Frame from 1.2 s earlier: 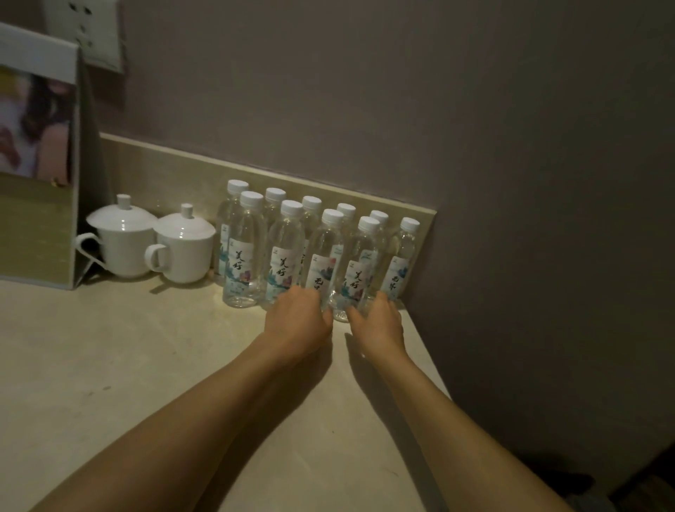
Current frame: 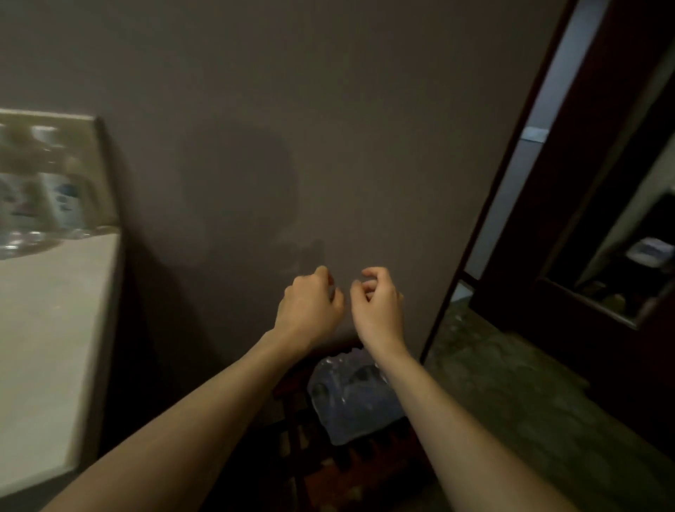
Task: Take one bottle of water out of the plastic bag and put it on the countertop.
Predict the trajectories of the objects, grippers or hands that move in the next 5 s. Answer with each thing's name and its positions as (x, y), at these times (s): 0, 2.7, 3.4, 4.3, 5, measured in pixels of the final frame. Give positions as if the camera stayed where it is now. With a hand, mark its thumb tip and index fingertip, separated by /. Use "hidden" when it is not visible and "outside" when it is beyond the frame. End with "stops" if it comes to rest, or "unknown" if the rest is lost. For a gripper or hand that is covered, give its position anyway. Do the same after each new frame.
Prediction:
clear water bottle with white cap: hidden hidden hidden (371, 346) (350, 294)
clear plastic bottle-pack bag: (356, 396) (352, 408) (349, 414) (363, 398) (363, 398)
left hand: (342, 284)/(334, 283) (392, 396)/(385, 399) (393, 381)/(386, 368) (377, 343)/(371, 329) (349, 309)/(341, 305)
right hand: (355, 279)/(360, 271) (412, 367)/(418, 370) (417, 373)/(420, 369) (373, 328)/(365, 349) (339, 294)/(346, 292)

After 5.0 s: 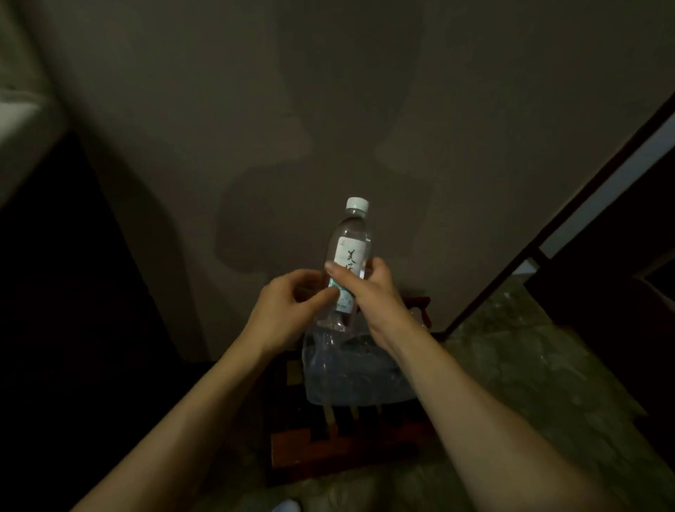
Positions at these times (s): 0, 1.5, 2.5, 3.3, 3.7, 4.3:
clear water bottle with white cap: (347, 264) outside outside outside outside outside
left hand: (337, 288)/(332, 276) outside outside outside outside outside
right hand: (327, 262)/(346, 259) outside outside outside outside outside

